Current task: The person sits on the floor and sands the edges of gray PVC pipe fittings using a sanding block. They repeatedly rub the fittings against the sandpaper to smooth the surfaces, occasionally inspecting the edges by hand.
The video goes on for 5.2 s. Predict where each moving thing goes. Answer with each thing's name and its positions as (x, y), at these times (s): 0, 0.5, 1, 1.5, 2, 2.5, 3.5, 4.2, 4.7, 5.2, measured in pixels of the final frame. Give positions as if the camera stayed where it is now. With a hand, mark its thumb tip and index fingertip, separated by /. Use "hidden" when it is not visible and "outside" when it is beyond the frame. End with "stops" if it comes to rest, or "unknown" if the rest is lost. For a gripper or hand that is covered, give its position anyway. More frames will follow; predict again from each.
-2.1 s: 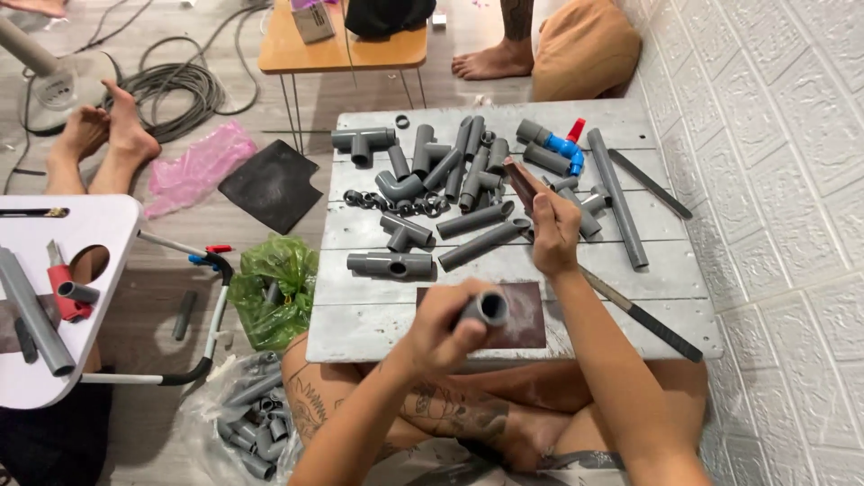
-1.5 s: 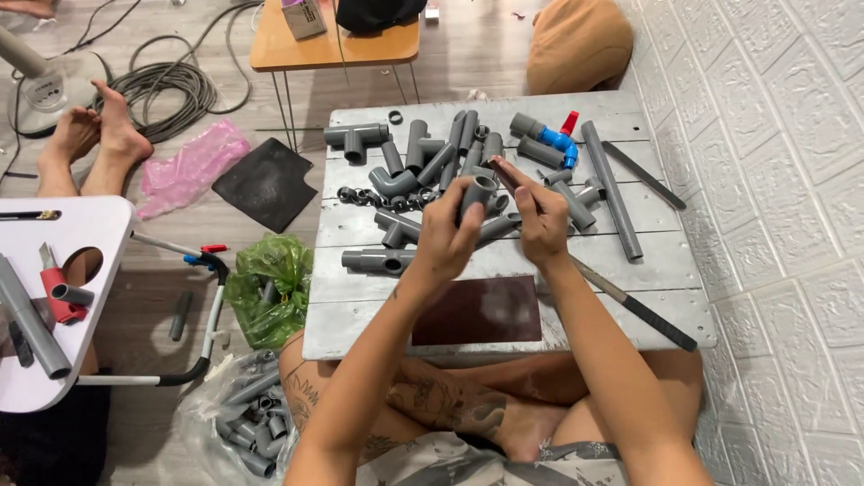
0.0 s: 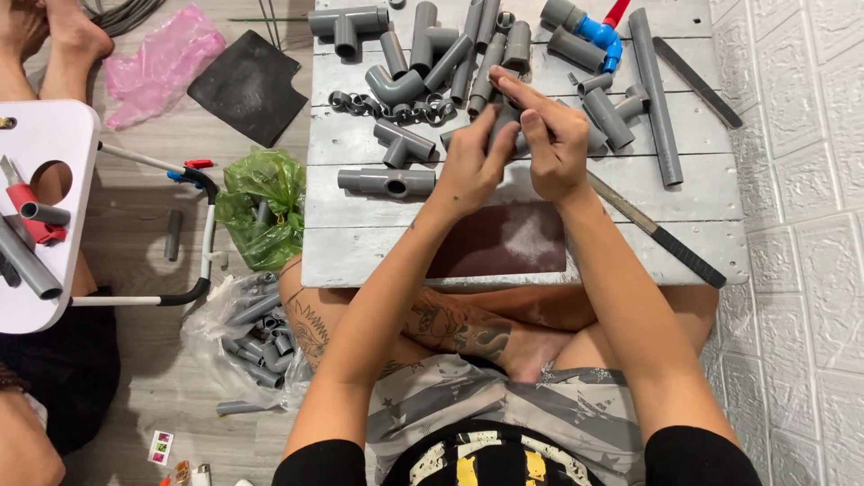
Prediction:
short gray PVC pipe piece: (504, 128) (498, 126) (496, 127) (477, 117) (474, 110) (490, 122) (497, 132) (490, 118) (468, 103) (479, 109)
left hand: (512, 126)/(512, 131) (507, 127)/(502, 140) (504, 132)/(507, 138) (489, 121)/(495, 120) (483, 114)/(491, 123) (502, 123)/(504, 126) (515, 130)/(512, 126) (498, 117)/(503, 114) (482, 105)/(485, 82) (498, 109)/(499, 82)
right hand: (526, 109)/(501, 79) (522, 113)/(500, 78) (529, 118)/(497, 85) (520, 126)/(494, 85) (513, 124)/(492, 90) (516, 119)/(494, 85) (518, 112)/(493, 93) (517, 105)/(513, 78) stops

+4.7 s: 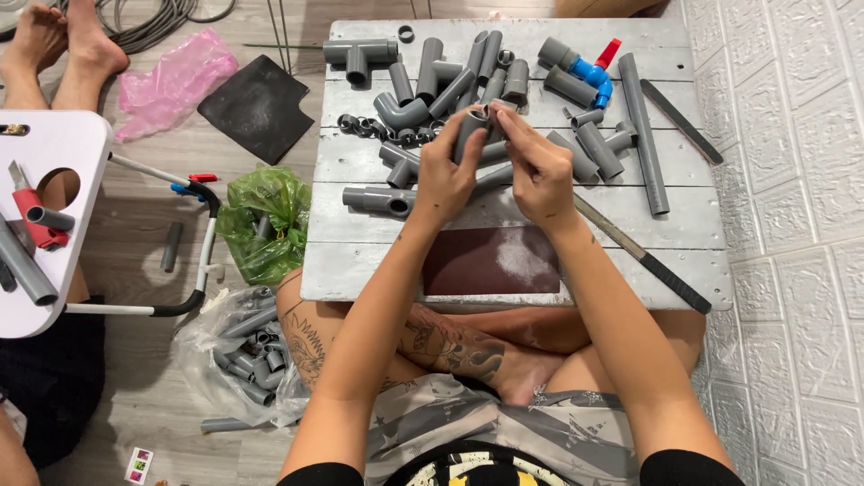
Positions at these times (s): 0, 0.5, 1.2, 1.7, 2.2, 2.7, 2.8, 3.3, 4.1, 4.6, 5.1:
short gray PVC pipe piece: (470, 132) (479, 139) (473, 135) (474, 139) (489, 147) (492, 152) (493, 152) (486, 147) (481, 144) (501, 154) (483, 259)
small folded brown sandpaper: (494, 121) (495, 117) (493, 120) (508, 134) (513, 129) (503, 129) (503, 128) (511, 125) (519, 124) (533, 135) (505, 233)
left hand: (483, 135)/(486, 114) (497, 139)/(499, 115) (488, 132)/(492, 112) (491, 139)/(491, 120) (505, 154)/(496, 135) (505, 162)/(496, 135) (504, 162)/(496, 134) (502, 155)/(492, 126) (499, 151)/(485, 126) (512, 163)/(515, 134) (495, 257)/(496, 234)
right hand: (512, 137)/(499, 115) (513, 134)/(497, 109) (511, 137)/(494, 110) (509, 140)/(502, 107) (516, 132)/(506, 103) (527, 126)/(499, 121) (527, 125)/(500, 121) (521, 128)/(508, 109) (522, 132)/(522, 101) (534, 168)/(526, 139) (506, 271)/(501, 227)

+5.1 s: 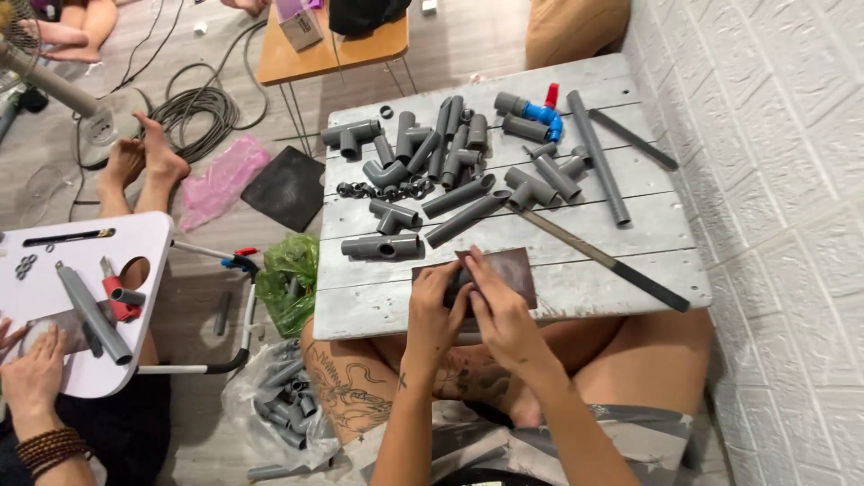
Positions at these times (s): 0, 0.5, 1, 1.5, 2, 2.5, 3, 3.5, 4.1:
short gray PVC pipe piece: (456, 286) (452, 270) (453, 267) (454, 269) (457, 270) (458, 273) (460, 273) (461, 268) (452, 266)
small folded brown sandpaper: (466, 261) (451, 252) (444, 253) (444, 253) (452, 248) (453, 248) (458, 246) (459, 247) (449, 251)
left hand: (467, 284)/(464, 264) (462, 270)/(459, 252) (464, 269)/(461, 255) (466, 273)/(463, 257) (469, 274)/(464, 253) (471, 274)/(467, 256) (472, 274)/(468, 255) (468, 272)/(464, 250) (459, 268)/(453, 246)
right hand: (473, 294)/(461, 256) (458, 274)/(449, 245) (453, 276)/(444, 245) (455, 275)/(445, 247) (463, 270)/(453, 242) (462, 271)/(451, 240) (466, 269)/(459, 237) (469, 266)/(459, 234) (456, 275)/(449, 239)

